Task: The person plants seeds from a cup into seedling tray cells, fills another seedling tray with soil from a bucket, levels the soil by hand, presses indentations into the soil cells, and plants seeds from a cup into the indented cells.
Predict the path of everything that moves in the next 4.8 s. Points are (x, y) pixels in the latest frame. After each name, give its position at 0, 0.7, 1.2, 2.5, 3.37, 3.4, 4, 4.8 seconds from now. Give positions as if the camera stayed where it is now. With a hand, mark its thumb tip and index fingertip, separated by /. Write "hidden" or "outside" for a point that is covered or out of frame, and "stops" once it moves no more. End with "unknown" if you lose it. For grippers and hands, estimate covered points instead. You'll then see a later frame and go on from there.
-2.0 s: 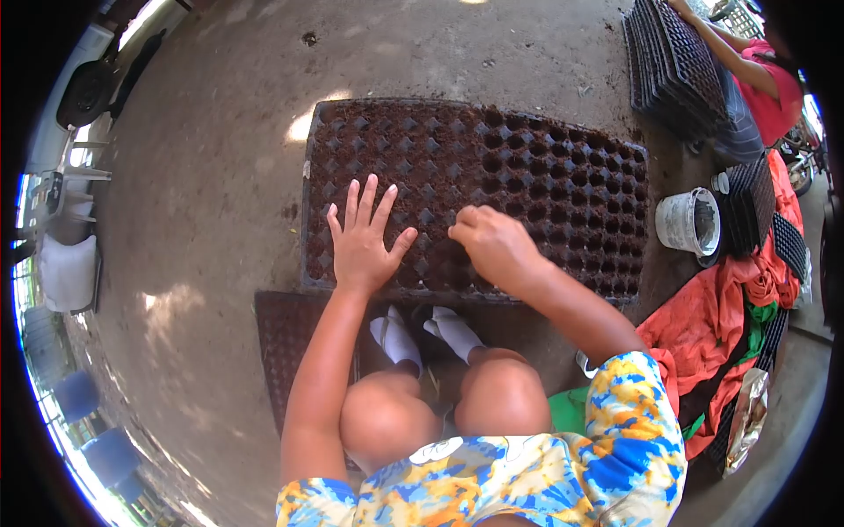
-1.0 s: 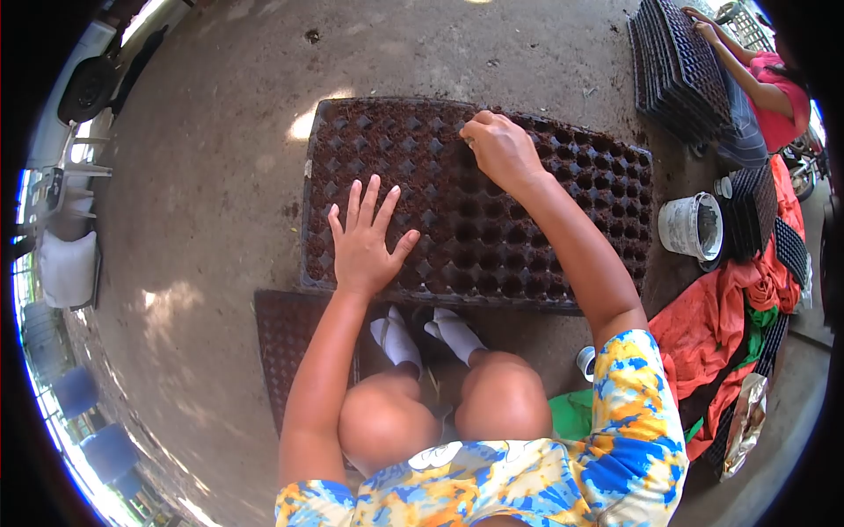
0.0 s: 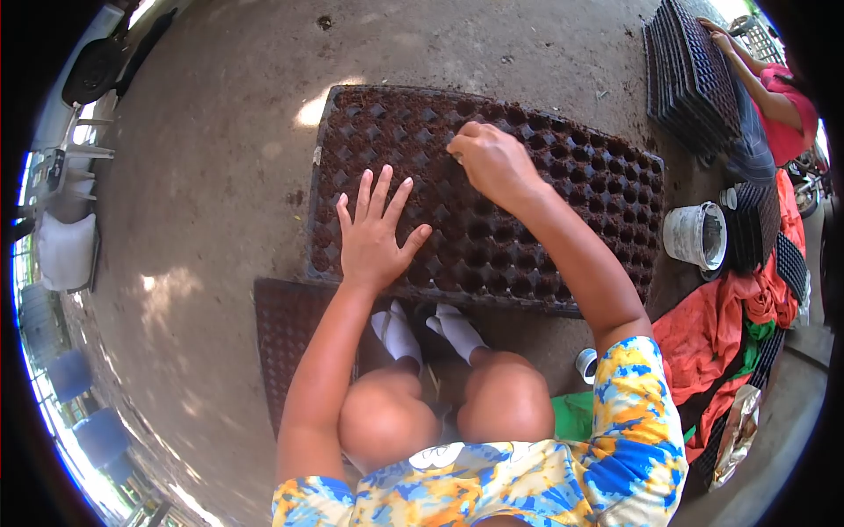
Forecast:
small grey soil-pressing tool: hidden hidden hidden hidden hidden hidden (405, 127) (432, 127)
right hand: (470, 153)/(456, 148) (463, 219)/(454, 213) (455, 279)/(443, 268) (416, 205)/(403, 196) (405, 196)/(395, 190) (406, 190)/(396, 184) (409, 122)/(400, 117) (436, 126)/(428, 119)

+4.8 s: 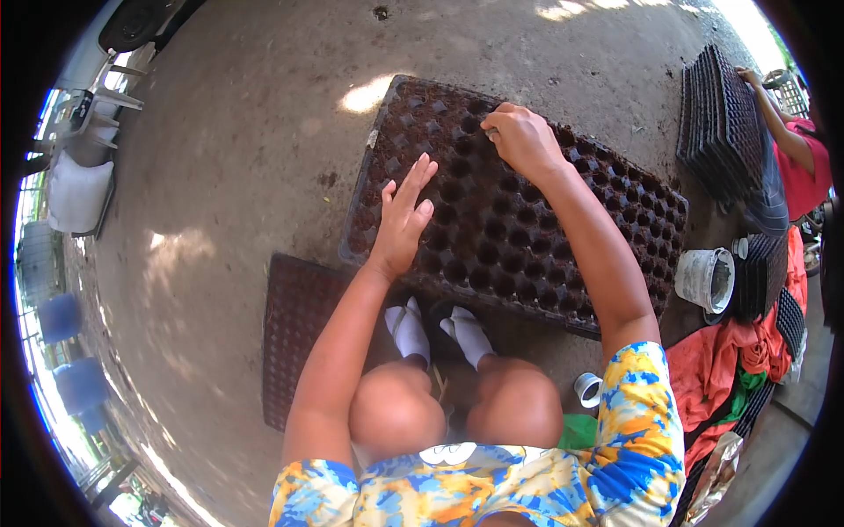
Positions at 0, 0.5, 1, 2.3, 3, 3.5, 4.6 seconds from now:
small grey soil-pressing tool: (491, 133) (478, 182) hidden hidden hidden hidden (430, 90)
right hand: (495, 133)/(488, 124) (487, 182)/(477, 174) (480, 229)/(468, 222) (360, 256)/(352, 250) (373, 185)/(368, 181) (391, 137)/(383, 135) (436, 87)/(427, 82)

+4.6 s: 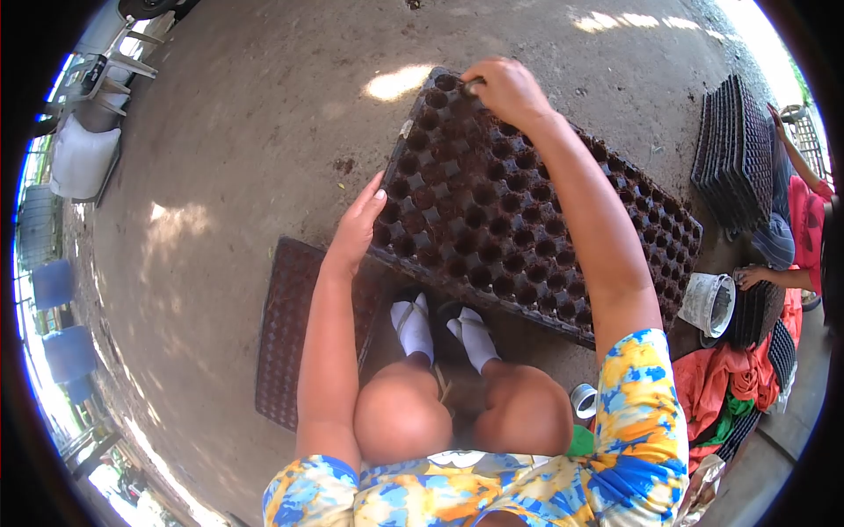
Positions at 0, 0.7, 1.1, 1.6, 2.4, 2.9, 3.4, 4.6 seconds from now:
small grey soil-pressing tool: (471, 87) (480, 125) (464, 164) hidden hidden (434, 161) (442, 149) (721, 302)
left hand: (383, 188)/(385, 172) (386, 190)/(384, 172) (385, 189)/(383, 171) (383, 188)/(384, 172) (366, 182)/(387, 173) (365, 182)/(383, 175) (367, 182)/(389, 173) (380, 187)/(374, 163)
right hand: (479, 84)/(469, 78) (486, 122)/(479, 117) (472, 162)/(460, 157) (460, 211)/(445, 205) (425, 215)/(419, 212) (446, 157)/(432, 154) (451, 140)/(440, 137) (714, 308)/(722, 298)

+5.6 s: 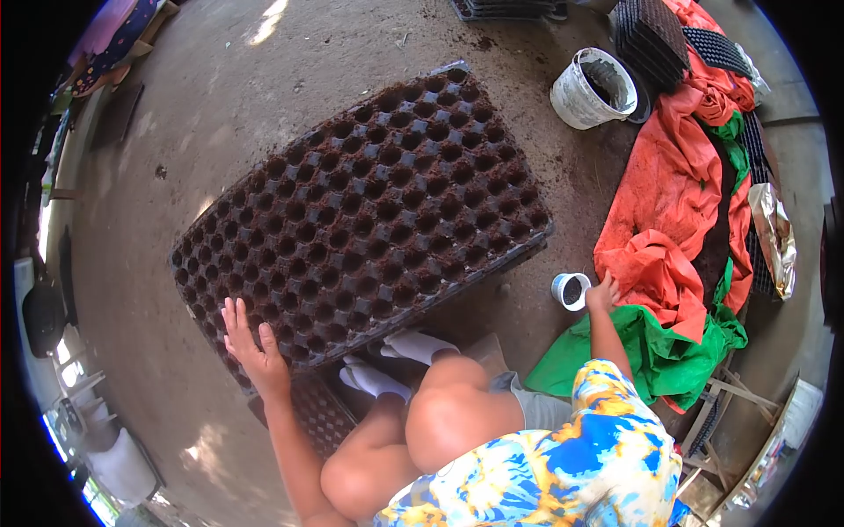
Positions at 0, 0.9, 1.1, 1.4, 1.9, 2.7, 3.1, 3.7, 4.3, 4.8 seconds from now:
small white plastic cup of seeds: (570, 291) (419, 200) (348, 256) (351, 245) (330, 241) (313, 246) (333, 244) (320, 245) stops
left hand: (262, 325)/(240, 299) (403, 287)/(336, 211) (387, 277)/(295, 223) (377, 265)/(307, 216) (358, 263)/(280, 218) (350, 270)/(265, 226) (366, 271)/(292, 219) (352, 270)/(271, 220) stops
right hand: (593, 286)/(603, 269) (470, 180)/(454, 152) (384, 234)/(361, 193) (369, 254)/(354, 240) (355, 114)/(354, 106) (361, 115)/(369, 108) (342, 255)/(333, 251) (348, 145)/(340, 139) (383, 127)/(376, 121) (371, 149)/(368, 142)

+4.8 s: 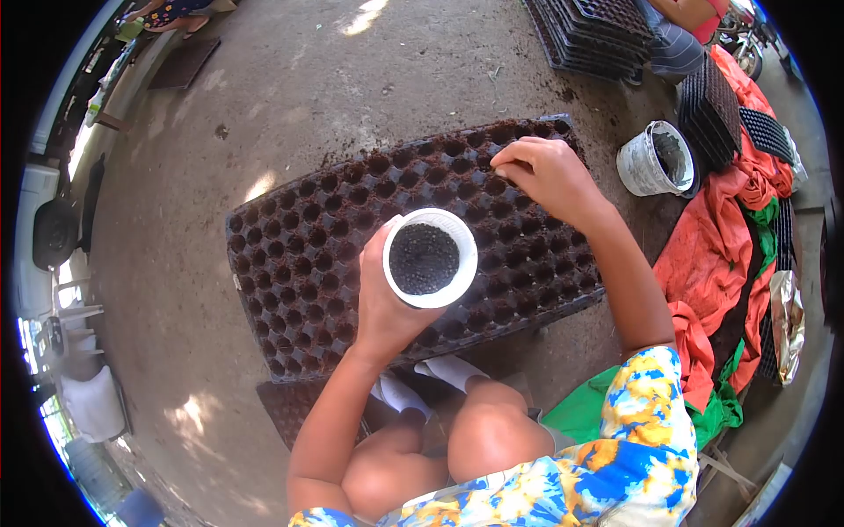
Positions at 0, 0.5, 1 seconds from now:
small white plastic cup of seeds: (430, 258) (445, 268) hidden
left hand: (450, 290)/(391, 222) (469, 304)/(419, 230) unknown
right hand: (497, 178)/(494, 171) (455, 289)/(437, 273) (504, 186)/(500, 177)

